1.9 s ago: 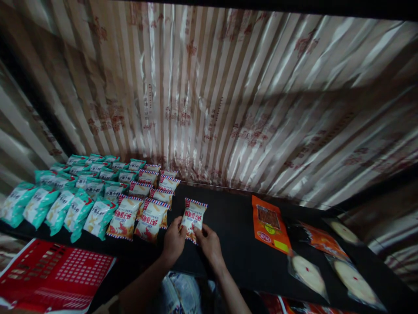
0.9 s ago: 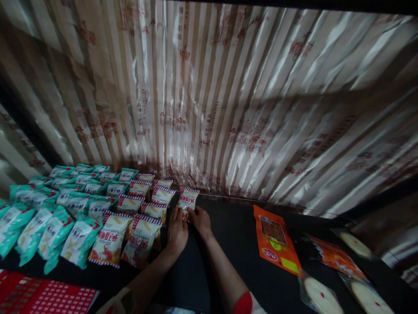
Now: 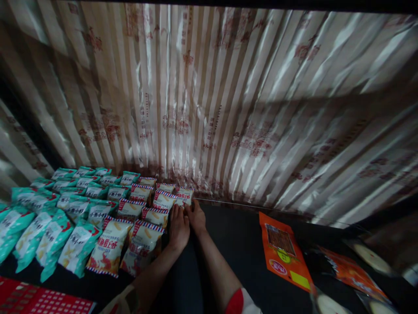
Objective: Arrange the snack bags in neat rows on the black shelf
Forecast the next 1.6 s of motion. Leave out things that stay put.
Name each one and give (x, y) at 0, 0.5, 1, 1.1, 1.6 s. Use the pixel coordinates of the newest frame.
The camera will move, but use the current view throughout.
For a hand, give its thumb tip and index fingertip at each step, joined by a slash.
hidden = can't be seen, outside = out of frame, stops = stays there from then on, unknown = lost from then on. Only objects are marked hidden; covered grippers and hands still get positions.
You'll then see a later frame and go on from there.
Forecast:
left hand: (184, 217)/(182, 207) (184, 216)/(184, 207) (183, 227)/(185, 219) (182, 231)/(185, 222) (178, 254)/(183, 246)
right hand: (188, 205)/(191, 200) (187, 209)/(191, 201) (189, 219)/(193, 212) (190, 223)/(193, 215) (187, 246)/(185, 237)

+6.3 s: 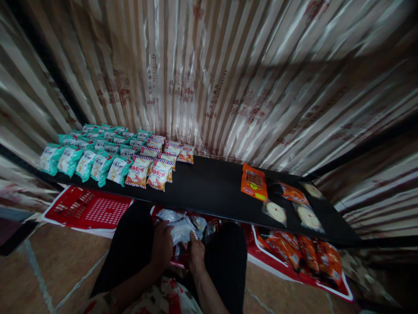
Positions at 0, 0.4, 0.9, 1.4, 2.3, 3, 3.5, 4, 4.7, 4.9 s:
white and orange shrimp snack bag: (181, 232) (182, 231) (182, 233) (181, 237) (179, 237) (172, 241) (173, 239) (176, 234) (182, 228) (184, 226)
left hand: (169, 237)/(173, 228) (177, 244)/(184, 236) (174, 242)/(182, 239) (174, 255)/(182, 239) (180, 243)/(179, 234) (179, 228)/(174, 231) (181, 227)/(175, 230) (179, 226)/(177, 226) (182, 225)/(180, 221) (183, 228)/(182, 222)
right hand: (190, 230)/(190, 239) (190, 231)/(191, 240) (189, 229)/(190, 241) (189, 230)/(188, 236) (185, 229)/(185, 233) (182, 231)/(177, 225) (178, 235)/(175, 230) (184, 231)/(180, 229) unknown

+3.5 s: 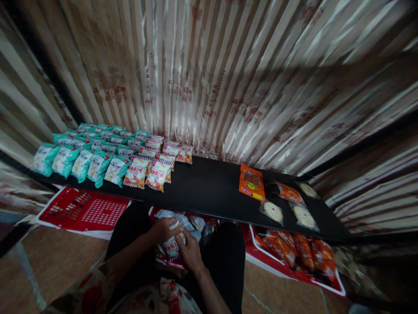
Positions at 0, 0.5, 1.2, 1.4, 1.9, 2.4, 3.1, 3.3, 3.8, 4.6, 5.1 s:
white and orange shrimp snack bag: (172, 240) (175, 235) (181, 229) (183, 226) (183, 222) (179, 213) (185, 202) (186, 198) (190, 182) (189, 167) (187, 163)
left hand: (180, 228)/(174, 231) (179, 227)/(176, 227) (181, 225)/(179, 221) (182, 229)/(181, 222) (180, 227)/(180, 222) (177, 214)/(177, 213) (182, 202)/(182, 202) (182, 199)/(181, 196) (182, 194)/(183, 185) (185, 184)/(186, 176) (185, 180)/(185, 172)

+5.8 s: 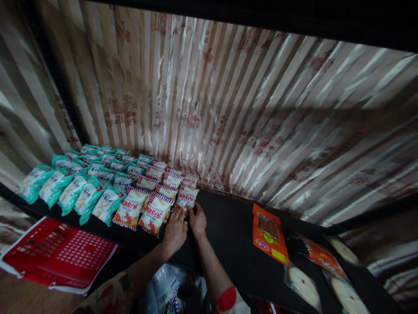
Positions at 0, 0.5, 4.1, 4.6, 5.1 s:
white and orange shrimp snack bag: hidden hidden (166, 286) (167, 290) (170, 297)
left hand: (184, 223)/(186, 210) (183, 235)/(189, 225) (151, 285)/(150, 284) (159, 299)/(155, 300) (162, 311)/(154, 313)
right hand: (191, 207)/(194, 201) (194, 218)/(196, 212) (180, 297)/(179, 290) (183, 295)/(179, 292) (187, 298)/(182, 297)

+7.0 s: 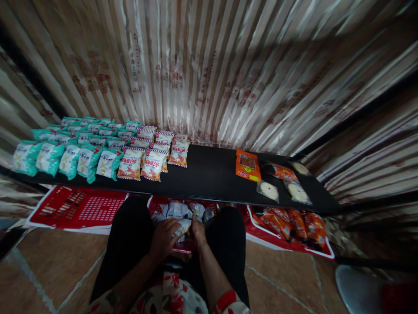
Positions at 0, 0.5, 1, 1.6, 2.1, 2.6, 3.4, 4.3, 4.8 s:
white and orange shrimp snack bag: (181, 228) (181, 229) (181, 229) (178, 225) (179, 225) (178, 226) (179, 221) (176, 210) (180, 200)
left hand: (179, 234)/(181, 226) (180, 231)/(181, 224) (183, 227)/(185, 223) (181, 221)/(179, 222) (176, 218)/(175, 210) (177, 220)/(175, 220) (177, 228)/(178, 221) (171, 216)/(171, 207) (175, 211)/(174, 199)

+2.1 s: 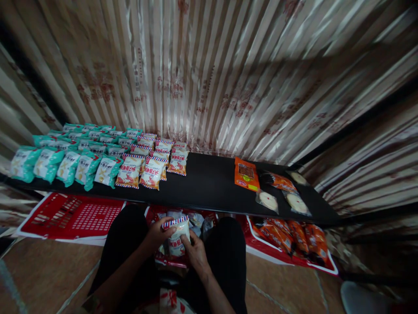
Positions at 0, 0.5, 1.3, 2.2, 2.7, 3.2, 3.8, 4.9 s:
white and orange shrimp snack bag: (176, 236) (176, 237) (177, 232) (174, 221) (178, 209) (181, 197) (182, 186) (180, 173)
left hand: (174, 229)/(173, 220) (175, 231)/(173, 231) (175, 240)/(176, 232) (169, 226)/(169, 217) (173, 221)/(172, 208) (174, 207)/(174, 199) (174, 194)/(174, 188) (172, 192)/(174, 179)
right hand: (182, 236)/(179, 231) (182, 235)/(178, 233) (184, 231)/(180, 231) (176, 234)/(178, 219) (181, 219)/(183, 208) (182, 207)/(183, 200) (184, 193)/(185, 189) (181, 179)/(182, 176)

